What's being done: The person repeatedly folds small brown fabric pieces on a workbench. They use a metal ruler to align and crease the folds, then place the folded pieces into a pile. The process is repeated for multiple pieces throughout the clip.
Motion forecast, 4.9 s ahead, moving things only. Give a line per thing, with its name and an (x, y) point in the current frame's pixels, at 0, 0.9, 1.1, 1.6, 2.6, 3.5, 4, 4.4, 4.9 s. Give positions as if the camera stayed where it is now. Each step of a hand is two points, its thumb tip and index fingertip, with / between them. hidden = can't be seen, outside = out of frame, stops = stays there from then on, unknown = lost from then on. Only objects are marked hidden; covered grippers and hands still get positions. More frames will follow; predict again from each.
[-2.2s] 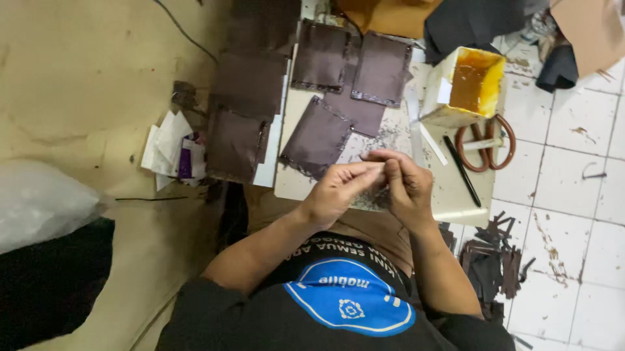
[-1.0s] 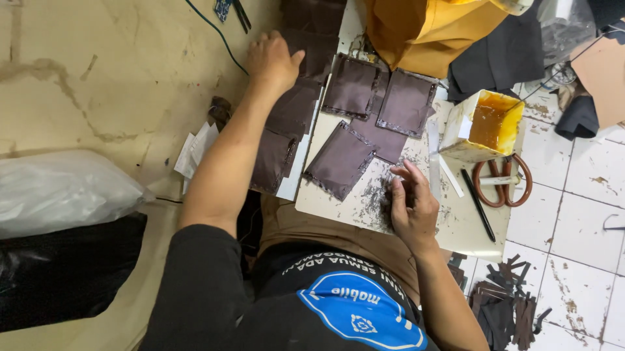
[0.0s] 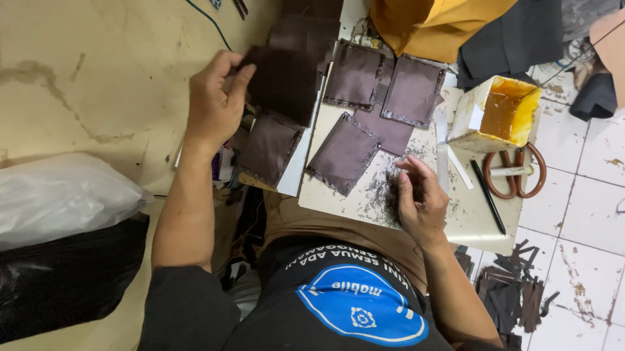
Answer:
brown fabric panel with a dark center strip: (281, 84) (447, 197) (440, 200) (416, 180) (415, 176) (405, 171) stops
brown fabric-backed piece with glued edges: (344, 153) (344, 153) (344, 153) (344, 153) (344, 153) (341, 153) (313, 139) stops
metal ruler: (441, 149) (441, 149) (441, 149) (441, 149) (520, 204) (416, 176) (414, 168) stops
left hand: (253, 69)/(247, 76) (416, 207)/(422, 162) (420, 197)/(417, 149) (403, 187)/(405, 153) (416, 186)/(428, 173) (336, 150)/(327, 117) (368, 173)/(372, 157) (373, 167)/(373, 160) (372, 167)/(372, 159)
right hand: (401, 176)/(410, 157) (456, 184)/(481, 151) (446, 196)/(460, 174) (438, 199)/(464, 185) (572, 227)/(601, 232) (448, 187)/(464, 176) (442, 186)/(456, 174) (447, 183)/(461, 172) (446, 183)/(460, 173)

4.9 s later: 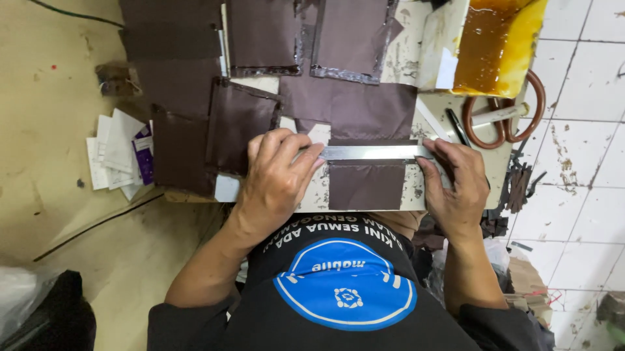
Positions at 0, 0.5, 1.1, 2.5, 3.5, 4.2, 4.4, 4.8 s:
brown card-slot piece with glued edges: (181, 151) (181, 151) (181, 151) (190, 140) (315, 229) (371, 201) (372, 198) (373, 195)
left hand: (322, 160)/(321, 148) (323, 160)/(321, 148) (324, 160)/(321, 150) (143, 169)/(129, 154) (242, 259)/(203, 219) (323, 189)/(317, 197) (325, 180)/(320, 189) (328, 180)/(323, 188)
right hand: (420, 155)/(437, 142) (422, 155)/(438, 141) (422, 156)/(438, 142) (312, 202)/(309, 191) (338, 268)/(341, 270) (413, 193)/(447, 166) (414, 178)/(448, 149) (411, 175)/(442, 148)

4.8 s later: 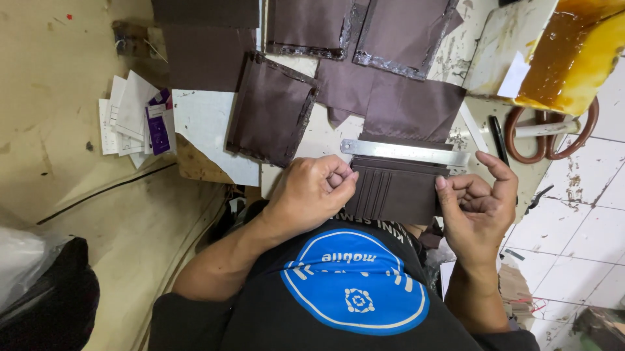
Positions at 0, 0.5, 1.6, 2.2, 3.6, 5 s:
left hand: (356, 178)/(349, 186) (359, 172)/(346, 185) (357, 168)/(350, 180) (355, 171)/(347, 179) (356, 172)/(346, 178) (354, 179)/(368, 161)
right hand: (442, 182)/(480, 158) (441, 181)/(479, 158) (439, 177)/(480, 154) (437, 178)/(482, 154) (436, 180)/(481, 156) (436, 179)/(468, 163)

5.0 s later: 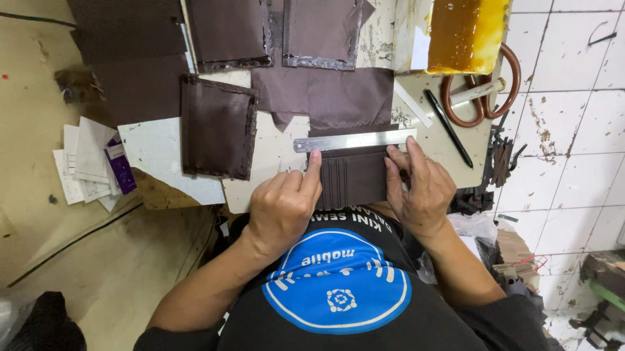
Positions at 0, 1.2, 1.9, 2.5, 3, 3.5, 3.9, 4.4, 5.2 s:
brown fabric panel with a dark center strip: (352, 131) (352, 131) (352, 131) (352, 131) (352, 131) (366, 139) (377, 155) (395, 183) (329, 186)
brown card-slot piece with glued edges: (352, 178) (353, 183) (353, 183) (353, 183) (353, 183) (353, 183) (365, 187) (387, 200) (330, 159)
metal ruler: (355, 140) (355, 140) (353, 144) (353, 146) (352, 147) (422, 143) (425, 137) (428, 158) (428, 158)
left hand: (312, 173)/(320, 154) (281, 177)/(258, 138) (273, 146)/(239, 102) (274, 150)/(245, 109) (294, 149)/(270, 98) (360, 126)/(350, 87) (367, 149)/(362, 146) (387, 210)/(384, 211) (330, 236)/(320, 214)
right hand: (388, 157)/(410, 136) (356, 126)/(361, 94) (373, 154)/(371, 123) (373, 152)/(363, 121) (375, 152)/(366, 123) (442, 162)/(448, 144) (431, 151)/(431, 131) (436, 155)/(437, 135) (322, 185)/(339, 142)

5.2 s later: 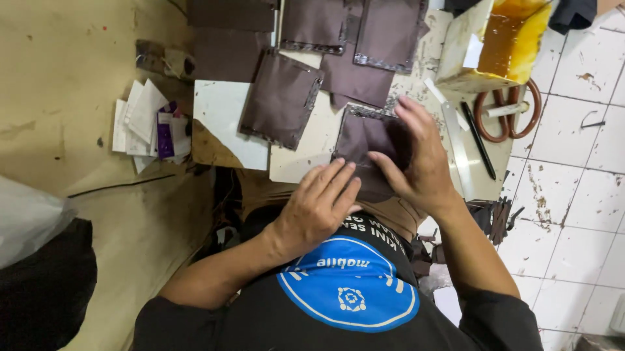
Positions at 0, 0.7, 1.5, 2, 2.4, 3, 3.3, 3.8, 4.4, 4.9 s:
brown fabric panel with a dark center strip: (369, 161) (371, 160) (378, 164) (378, 165) (380, 168) (391, 172) (401, 170) (362, 166) (348, 155) (347, 154)
brown card-slot piece with glued edges: (373, 138) (372, 140) (394, 138) (385, 144) (386, 148) (433, 157) (443, 161) (389, 157) (384, 153) (383, 152)
metal ruler: (458, 151) (458, 151) (458, 151) (458, 151) (458, 151) (454, 140) (461, 139) (492, 169) (426, 139) (411, 125)
left hand: (364, 205)/(361, 180) (363, 180)/(357, 152) (331, 141)/(322, 110) (357, 149)/(335, 103) (361, 147)/(338, 92) (378, 181)/(354, 137) (382, 177)/(366, 129) (403, 129)/(422, 86) (359, 163)/(353, 112) (353, 161)/(352, 116)
right hand: (368, 152)/(396, 107) (361, 111)/(391, 58) (330, 172)/(336, 105) (504, 126)/(466, 72) (420, 157)/(424, 131) (450, 156)/(463, 131) (464, 158)/(467, 126) (492, 172)/(563, 137) (457, 135)/(479, 120) (446, 122)/(460, 106)

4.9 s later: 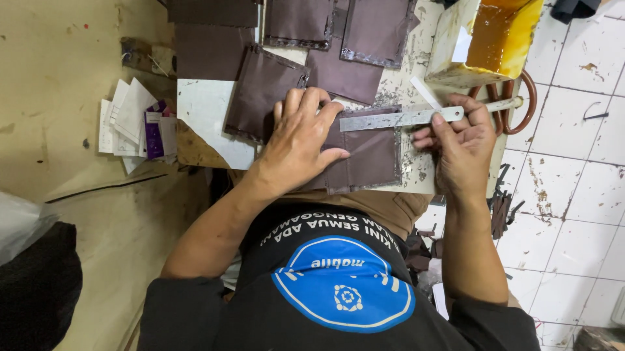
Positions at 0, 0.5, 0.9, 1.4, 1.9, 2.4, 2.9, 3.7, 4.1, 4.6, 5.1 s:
brown fabric panel with a dark center strip: (335, 149) (332, 151) (334, 148) (335, 148) (336, 147) (336, 147) (334, 149) (340, 149) (347, 157) (335, 133) (334, 132)
metal ruler: (401, 119) (401, 131) (398, 125) (397, 123) (398, 124) (398, 124) (398, 124) (444, 117) (470, 119) (437, 147) (393, 164)
left hand: (341, 157)/(339, 110) (328, 168)/(320, 128) (341, 171)/(338, 135) (343, 169)/(342, 136) (344, 170)/(342, 136) (344, 170)/(342, 137) (343, 170)/(341, 136) (352, 155)/(348, 108) (359, 153)/(354, 127) (342, 205)/(341, 173) (346, 181)/(341, 155)
right hand: (437, 115)/(452, 98) (440, 124)/(443, 114) (431, 117)/(441, 108) (434, 114)/(442, 100) (434, 114)/(442, 100) (434, 113)/(442, 99) (435, 114)/(443, 98) (493, 121)/(509, 115) (515, 132)/(533, 129) (483, 145)/(496, 140) (430, 169)/(441, 162)

